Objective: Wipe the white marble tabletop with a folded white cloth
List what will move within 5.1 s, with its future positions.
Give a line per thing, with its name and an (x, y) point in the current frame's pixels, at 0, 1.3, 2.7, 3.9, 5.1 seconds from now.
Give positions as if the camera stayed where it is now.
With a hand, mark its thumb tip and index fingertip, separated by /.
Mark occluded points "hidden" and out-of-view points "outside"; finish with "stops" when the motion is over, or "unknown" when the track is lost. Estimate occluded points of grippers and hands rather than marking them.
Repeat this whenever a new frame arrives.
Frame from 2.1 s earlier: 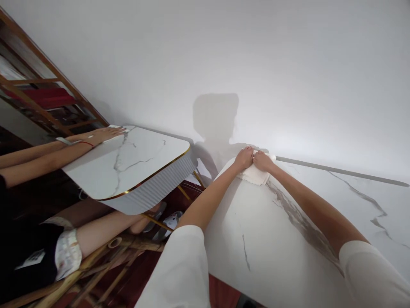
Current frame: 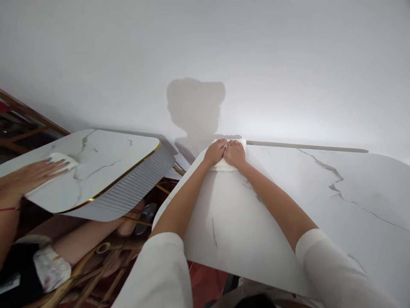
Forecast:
folded white cloth: (227, 156) (226, 231) (274, 154) (300, 258) (296, 154)
left hand: (224, 147)/(227, 141) (223, 213)/(230, 196) (273, 145)/(276, 144) (300, 245)/(302, 215) (298, 149)/(298, 143)
right hand: (227, 148)/(228, 143) (226, 223)/(229, 201) (277, 147)/(274, 142) (309, 254)/(298, 225) (304, 149)/(296, 146)

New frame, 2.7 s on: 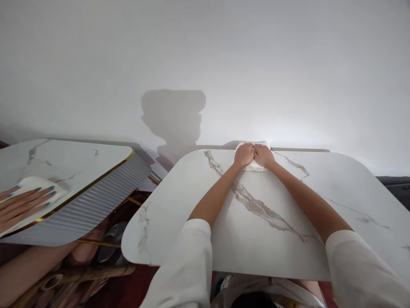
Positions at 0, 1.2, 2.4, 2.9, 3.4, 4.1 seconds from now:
folded white cloth: (253, 157) (272, 248) (273, 156) (288, 163) (295, 206) (326, 235)
left hand: (252, 149)/(255, 148) (272, 236)/(274, 209) (274, 152)/(274, 146) (290, 160)/(289, 152) (298, 206)/(296, 188) (331, 231)/(328, 206)
right hand: (255, 151)/(252, 146) (279, 242)/(271, 218) (279, 151)/(272, 149) (294, 159)/(288, 154) (303, 205)/(296, 189) (335, 228)/(323, 206)

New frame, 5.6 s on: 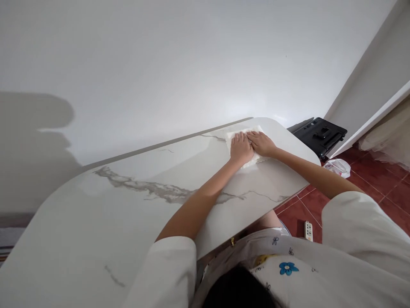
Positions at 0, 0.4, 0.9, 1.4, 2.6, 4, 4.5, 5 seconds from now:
folded white cloth: (245, 147) (254, 174) (284, 179) (263, 148) (261, 135) (272, 131) (234, 136) (141, 163)
left hand: (249, 143)/(244, 134) (258, 170)/(251, 156) (287, 174)/(278, 159) (266, 144)/(259, 134) (266, 130)/(259, 123) (277, 126)/(271, 119) (234, 132)/(230, 124) (136, 154)/(145, 149)
right hand: (250, 142)/(244, 136) (258, 169)/(250, 158) (287, 172)/(275, 161) (266, 142)/(257, 136) (265, 129)/(257, 125) (276, 125)/(269, 121) (234, 129)/(229, 125) (139, 156)/(139, 151)

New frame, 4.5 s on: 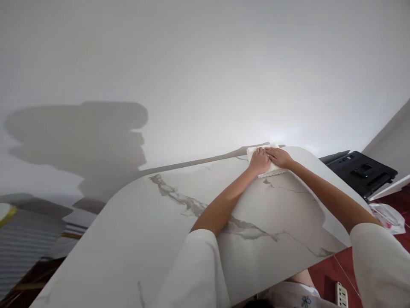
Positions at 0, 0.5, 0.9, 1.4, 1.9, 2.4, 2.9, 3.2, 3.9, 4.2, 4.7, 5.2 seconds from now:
folded white cloth: (266, 161) (185, 175) (142, 186) (95, 249) outside (116, 246) (136, 200) (159, 182) (161, 217) (130, 273) (176, 267) (180, 194)
left hand: (267, 158)/(264, 149) (184, 167)/(190, 163) (136, 180)/(148, 172) (83, 243)/(106, 221) outside/(84, 277) (107, 236)/(121, 216) (126, 194)/(136, 182) (150, 176)/(158, 168) (150, 212)/(160, 196) (116, 264)/(131, 237) (169, 255)/(173, 230) (173, 189)/(178, 179)
right hand: (268, 155)/(262, 150) (186, 169)/(186, 164) (137, 182)/(143, 174) (83, 249)/(95, 224) outside/(74, 288) (105, 244)/(114, 221) (128, 195)/(133, 186) (153, 178)/(156, 172) (150, 220)/(159, 198) (115, 278)/(128, 242) (173, 263)/(172, 236) (176, 190)/(178, 179)

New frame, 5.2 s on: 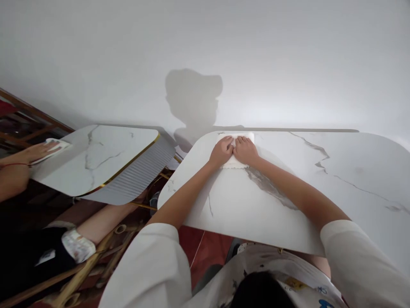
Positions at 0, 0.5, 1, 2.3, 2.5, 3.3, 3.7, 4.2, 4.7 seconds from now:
folded white cloth: (236, 151) (246, 135) (252, 146) (257, 180) (257, 162) (273, 138) (271, 159) (256, 205) (291, 213)
left hand: (232, 145)/(236, 139) (243, 130)/(247, 127) (248, 142)/(253, 135) (255, 175)/(258, 163) (255, 158)/(258, 149) (274, 134)/(275, 130) (270, 155)/(273, 145) (256, 201)/(258, 182) (292, 207)/(297, 188)
right hand: (234, 146)/(236, 139) (247, 131)/(247, 129) (252, 144)/(255, 135) (260, 178)/(259, 164) (260, 159)/(258, 149) (278, 136)/(275, 129) (274, 156)/(274, 146) (260, 203)/(258, 183) (302, 211)/(295, 192)

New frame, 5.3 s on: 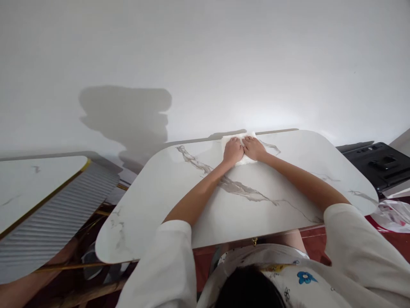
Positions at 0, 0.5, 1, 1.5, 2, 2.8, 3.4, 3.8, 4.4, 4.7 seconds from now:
folded white cloth: (240, 149) (257, 149) (254, 187) (273, 213) (265, 164) (270, 146) (271, 191) (295, 211) (282, 158) (272, 144)
left hand: (240, 145)/(244, 143) (256, 145)/(257, 140) (253, 187)/(252, 172) (276, 211)/(271, 190) (268, 162)/(266, 153) (272, 144)/(271, 140) (270, 189)/(270, 173) (293, 208)/(291, 185) (280, 153)/(283, 149) (272, 140)/(275, 137)
right hand: (245, 146)/(243, 143) (260, 146)/(259, 139) (258, 189)/(257, 174) (283, 213)/(275, 193) (271, 162)/(267, 154) (275, 144)/(273, 137) (278, 191)/(273, 175) (304, 212)/(295, 190) (287, 155)/(282, 147) (278, 142)/(274, 136)

